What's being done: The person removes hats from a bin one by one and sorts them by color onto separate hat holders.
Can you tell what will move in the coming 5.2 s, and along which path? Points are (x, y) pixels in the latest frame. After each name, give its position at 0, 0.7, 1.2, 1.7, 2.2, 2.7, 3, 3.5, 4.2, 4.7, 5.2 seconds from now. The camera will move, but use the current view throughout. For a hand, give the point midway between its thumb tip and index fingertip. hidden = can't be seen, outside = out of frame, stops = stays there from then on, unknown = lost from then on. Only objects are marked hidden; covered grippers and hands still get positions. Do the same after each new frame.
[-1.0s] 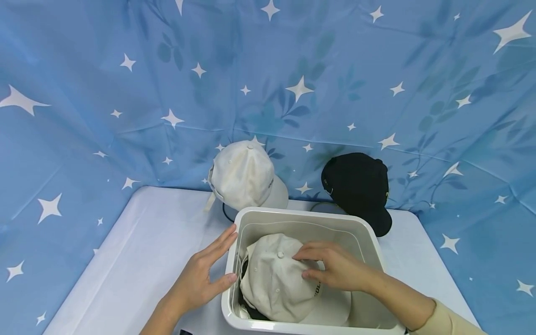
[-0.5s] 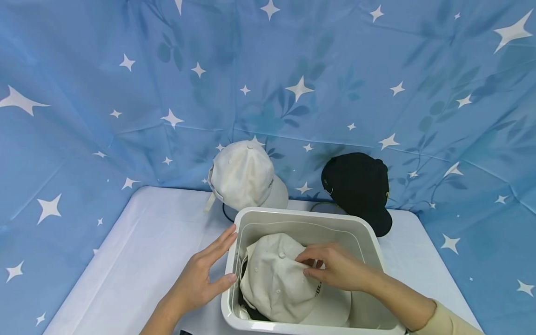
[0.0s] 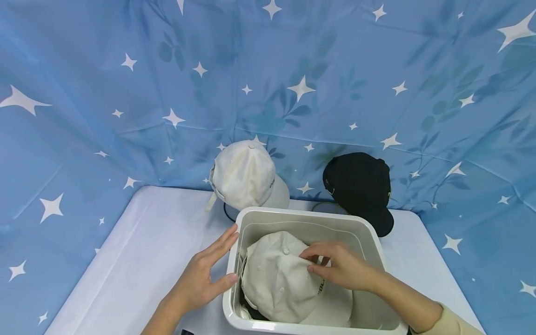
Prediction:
white baseball cap: (291, 279) (295, 276) (299, 271) (303, 266) (307, 261) (312, 248) (309, 237) (309, 215) (300, 186) (289, 167) (278, 160)
right hand: (307, 266) (315, 261) (323, 254) (332, 247) (339, 240) (343, 229) (342, 220) (341, 197) (336, 165) (325, 146) (308, 137)

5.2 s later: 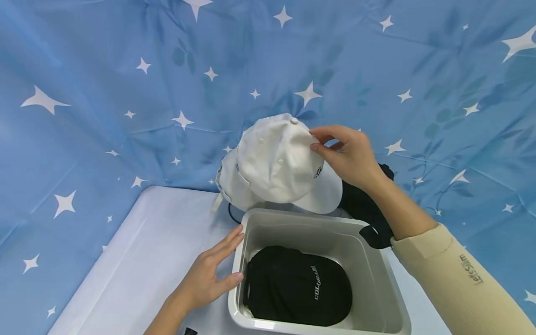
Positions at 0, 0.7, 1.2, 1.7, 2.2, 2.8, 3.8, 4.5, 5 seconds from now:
white baseball cap: (286, 163) (270, 160) (261, 160) (253, 163) (254, 170) (254, 174) stops
right hand: (315, 141) (296, 138) (286, 138) (277, 143) (274, 148) (275, 155) (285, 158) (306, 159) (319, 166)

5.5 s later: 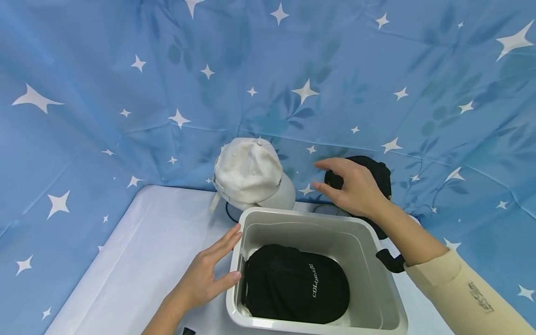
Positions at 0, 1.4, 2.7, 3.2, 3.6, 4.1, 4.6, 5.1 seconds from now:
right hand: (319, 177) (322, 218) (313, 253) (304, 264) (302, 270) (303, 275) (304, 275) (309, 272)

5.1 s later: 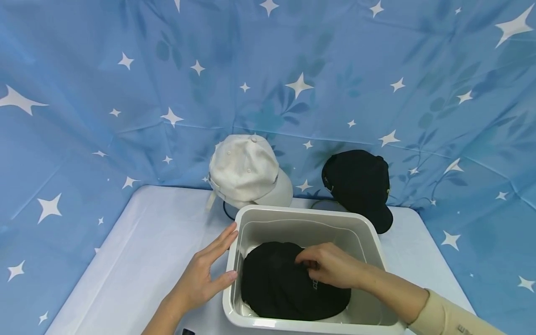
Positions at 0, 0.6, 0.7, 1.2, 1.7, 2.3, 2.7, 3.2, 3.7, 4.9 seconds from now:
black baseball cap: (294, 282) (295, 280) (295, 280) (297, 277) (301, 272) (305, 265) (308, 260) (313, 253) (326, 243) (375, 183)
right hand: (307, 270) (313, 266) (314, 264) (319, 259) (325, 253) (334, 243) (341, 238) (350, 231) (367, 219) (427, 160)

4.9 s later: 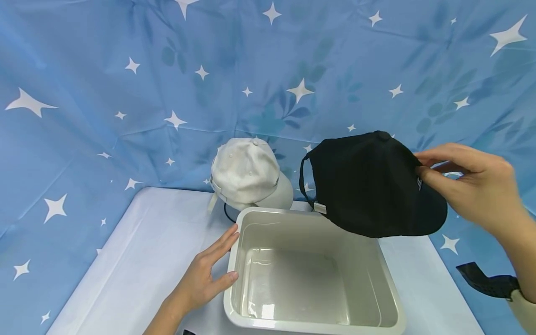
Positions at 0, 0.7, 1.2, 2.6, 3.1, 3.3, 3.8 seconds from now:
black baseball cap: (374, 185) (383, 166) (380, 164) (371, 181) (368, 185) (366, 186) (364, 188)
right hand: (424, 163) (433, 144) (426, 144) (407, 167) (404, 173) (404, 176) (402, 182)

